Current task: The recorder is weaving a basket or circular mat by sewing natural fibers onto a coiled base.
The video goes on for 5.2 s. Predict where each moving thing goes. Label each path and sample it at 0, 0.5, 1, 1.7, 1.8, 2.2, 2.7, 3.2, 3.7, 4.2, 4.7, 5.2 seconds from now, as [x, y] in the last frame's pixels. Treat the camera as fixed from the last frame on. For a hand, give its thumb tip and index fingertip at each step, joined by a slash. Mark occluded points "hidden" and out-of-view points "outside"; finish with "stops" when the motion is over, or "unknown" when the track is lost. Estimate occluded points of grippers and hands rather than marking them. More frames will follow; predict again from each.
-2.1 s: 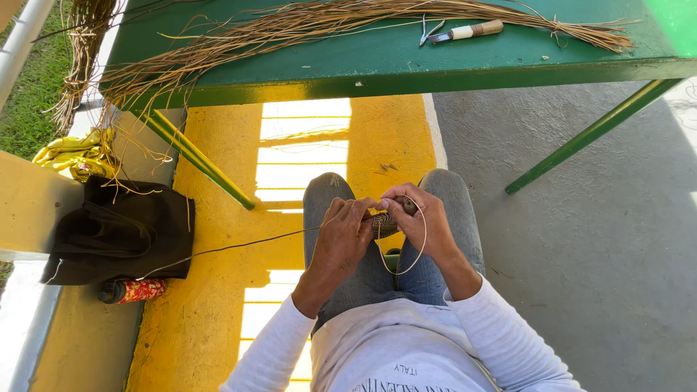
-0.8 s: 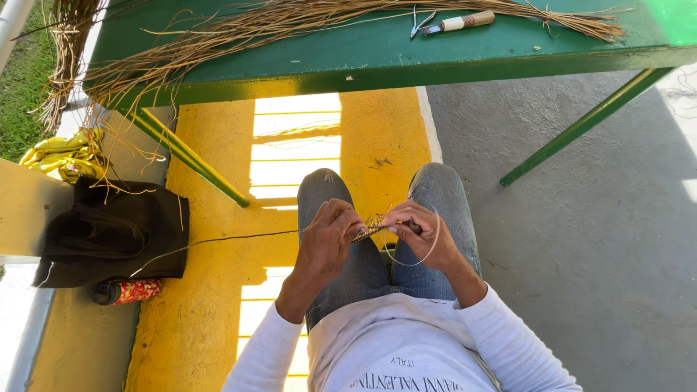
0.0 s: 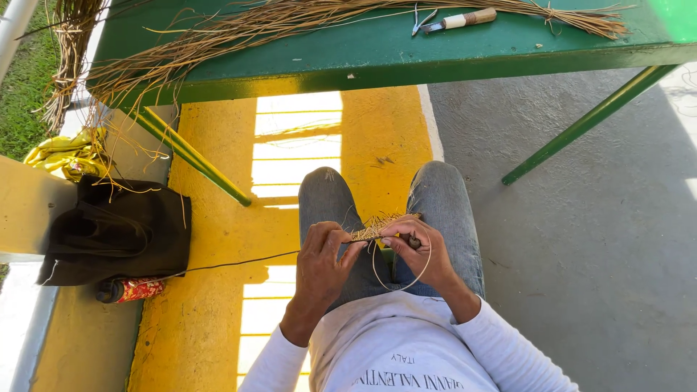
round coiled woven mat: [368, 236] [375, 226] [387, 217] [389, 214] [384, 212] [381, 214] [385, 209] [387, 212] stops
pale sewing fiber strand: [420, 274] [432, 247] [432, 175] [394, 167] [390, 161] [387, 166] [512, 216] [426, 242] [428, 235] [431, 229] [432, 218] [433, 217]
awl with blue end: [409, 240] [416, 223] [418, 213] [428, 177] [419, 200] [410, 209] [583, 253] [441, 189] [413, 194] [416, 198] [416, 202] [414, 203]
left hand: [363, 246]/[346, 239] [369, 226]/[370, 215] [382, 212]/[380, 205] [375, 199]/[391, 187] [376, 197]/[389, 185] [376, 194]/[386, 182] [373, 195]/[381, 182] [373, 200]/[373, 191] [375, 208]/[373, 200] [378, 210]/[375, 205] [382, 214]/[378, 208] [384, 216]/[380, 209]
right hand: [387, 242]/[386, 234] [389, 225]/[389, 219] [399, 201]/[405, 196] [404, 171]/[406, 165] [402, 187]/[406, 180] [393, 200]/[395, 193] [607, 238]/[616, 215] [421, 177]/[416, 168] [390, 190]/[388, 187] [393, 194]/[388, 199] [391, 201]/[387, 206] [390, 202]/[388, 209]

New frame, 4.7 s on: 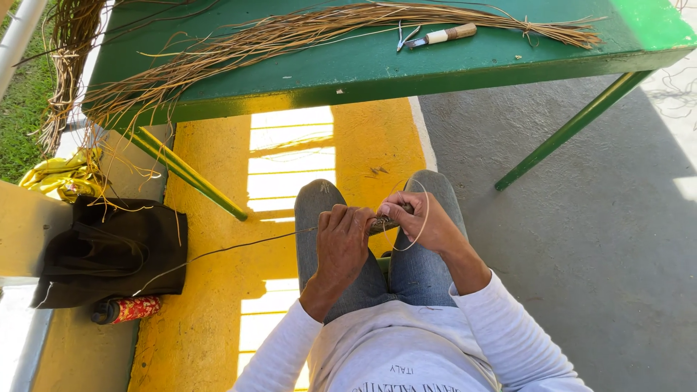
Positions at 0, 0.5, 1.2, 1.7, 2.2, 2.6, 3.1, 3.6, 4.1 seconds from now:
pale sewing fiber strand: [424, 224] [425, 223] [432, 231] [429, 179] [370, 168] [371, 172] [382, 176] [484, 248] [433, 217]
awl with blue end: [407, 209] [405, 210] [413, 210] [420, 207] [410, 198] [392, 215] [399, 219] [558, 253] [417, 204]
left hand: [374, 221]/[371, 215] [376, 223]/[373, 217] [377, 219]/[373, 213] [382, 210]/[384, 204] [367, 204]/[380, 191] [369, 205]/[378, 189] [371, 206]/[380, 188] [367, 201]/[366, 175] [373, 222]/[371, 211]
right hand: [383, 208]/[380, 214] [382, 210]/[381, 217] [391, 208]/[388, 205] [401, 200]/[400, 195] [395, 186]/[395, 181] [381, 207]/[382, 195] [382, 206]/[386, 199] [577, 221]/[610, 212] [394, 199]/[391, 192]

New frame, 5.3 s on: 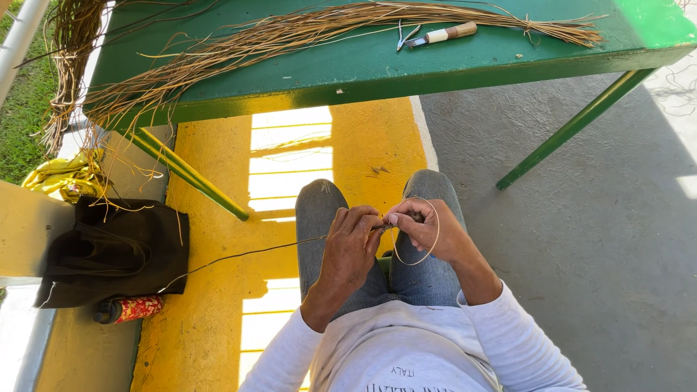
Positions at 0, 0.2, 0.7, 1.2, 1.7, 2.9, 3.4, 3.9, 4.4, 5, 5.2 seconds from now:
round coiled woven mat: [380, 226] [382, 228] [383, 229] [380, 233] [388, 228] [393, 218] [391, 216] [398, 215] [393, 218] stops
pale sewing fiber strand: [436, 238] [438, 239] [428, 237] [441, 237] [456, 198] [407, 177] [401, 191] [501, 241] [422, 237] [442, 233] [442, 231]
awl with blue end: [416, 218] [429, 243] [418, 223] [419, 240] [433, 227] [432, 208] [438, 228] [584, 276] [442, 202] [434, 220] [434, 220]
left hand: [383, 233]/[380, 223] [383, 232]/[380, 224] [381, 234]/[379, 225] [375, 238]/[369, 229] [383, 220]/[385, 213] [378, 212]/[401, 192] [383, 208]/[397, 189] [393, 211]/[402, 194] [388, 212]/[386, 203] [393, 218]/[389, 207] [393, 219]/[391, 209]
right hand: [393, 217]/[389, 219] [395, 216]/[390, 221] [393, 219]/[388, 224] [394, 240]/[394, 232] [407, 221]/[403, 216] [415, 192]/[418, 184] [409, 218]/[409, 216] [607, 252]/[622, 257] [423, 190]/[416, 183] [410, 194]/[409, 190] [409, 197]/[407, 194]

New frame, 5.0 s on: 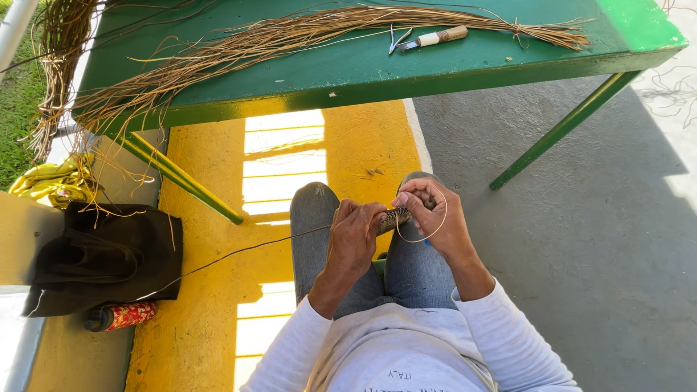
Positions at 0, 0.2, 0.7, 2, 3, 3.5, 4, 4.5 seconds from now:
pale sewing fiber strand: [435, 232] [434, 231] [435, 224] [434, 212] [433, 185] [410, 188] [420, 205] [403, 237]
awl with blue end: [427, 220] [427, 220] [428, 234] [425, 229] [414, 234] [422, 236] [473, 221] [460, 207]
left hand: [386, 218]/[382, 207] [387, 219]/[384, 210] [386, 222]/[382, 214] [381, 221]/[374, 210] [389, 204]/[384, 199] [390, 202]/[385, 199] [392, 205]/[387, 199] [392, 217]/[390, 210]
right hand: [402, 194]/[402, 190] [402, 197]/[400, 194] [397, 206]/[393, 212] [400, 223]/[400, 218] [393, 223]/[397, 211] [402, 222]/[408, 217] [449, 202]/[453, 198] [435, 189]/[432, 176]

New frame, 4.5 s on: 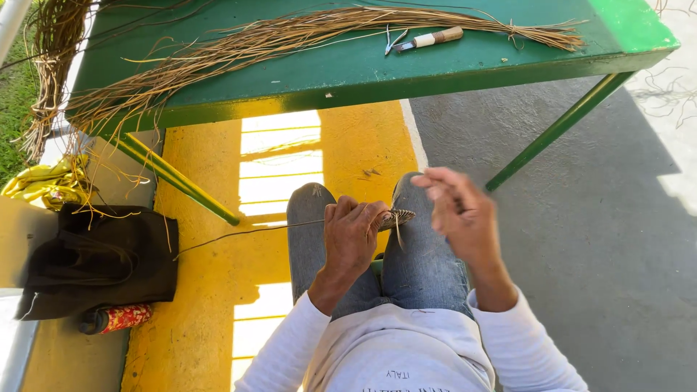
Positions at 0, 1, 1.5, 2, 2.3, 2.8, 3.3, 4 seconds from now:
pale sewing fiber strand: [400, 236] [440, 231] [441, 225] [445, 219] [449, 202] [417, 174] [417, 181] [435, 263]
awl with blue end: [456, 206] [429, 212] [428, 236] [430, 239] [432, 219] [419, 222] [421, 234] [500, 244]
right hand: [432, 188]/[428, 175] [405, 201]/[401, 197] [399, 210]/[397, 201] [400, 210]/[400, 194] [404, 211]/[411, 184] [400, 207]/[405, 202] [402, 215]/[406, 208] [512, 198]/[534, 177]

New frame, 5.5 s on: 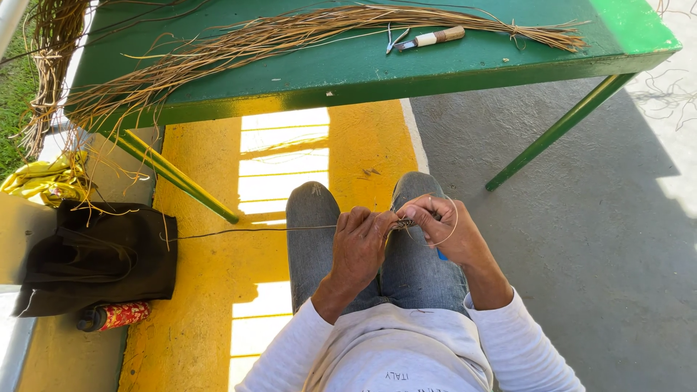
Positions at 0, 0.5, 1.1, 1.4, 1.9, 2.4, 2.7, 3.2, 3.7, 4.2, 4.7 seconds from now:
pale sewing fiber strand: [454, 225] [442, 203] [416, 185] [409, 181] [429, 259] [433, 233] [433, 233] [432, 226] [430, 229] [432, 229] [425, 170]
awl with blue end: [440, 248] [439, 221] [428, 229] [422, 238] [482, 241] [432, 211] [431, 214] [427, 218] [435, 250] [435, 251] [435, 214]
left hand: [395, 228]/[395, 217] [393, 217]/[392, 210] [389, 208]/[386, 202] [391, 212]/[388, 207] [392, 219]/[390, 214] [389, 221]/[388, 207] [390, 223]/[389, 209] [390, 224]/[389, 215] [390, 228]/[388, 219] [393, 228]/[393, 216] [400, 213]/[399, 207]
right hand: [407, 211]/[402, 217] [407, 206]/[404, 202] [407, 214]/[410, 209] [418, 209]/[417, 204] [483, 196]/[484, 184] [408, 199]/[408, 196] [405, 204]/[405, 198] [402, 209]/[398, 212] [400, 213]/[396, 218] [403, 213]/[397, 216] [416, 196]/[416, 197]

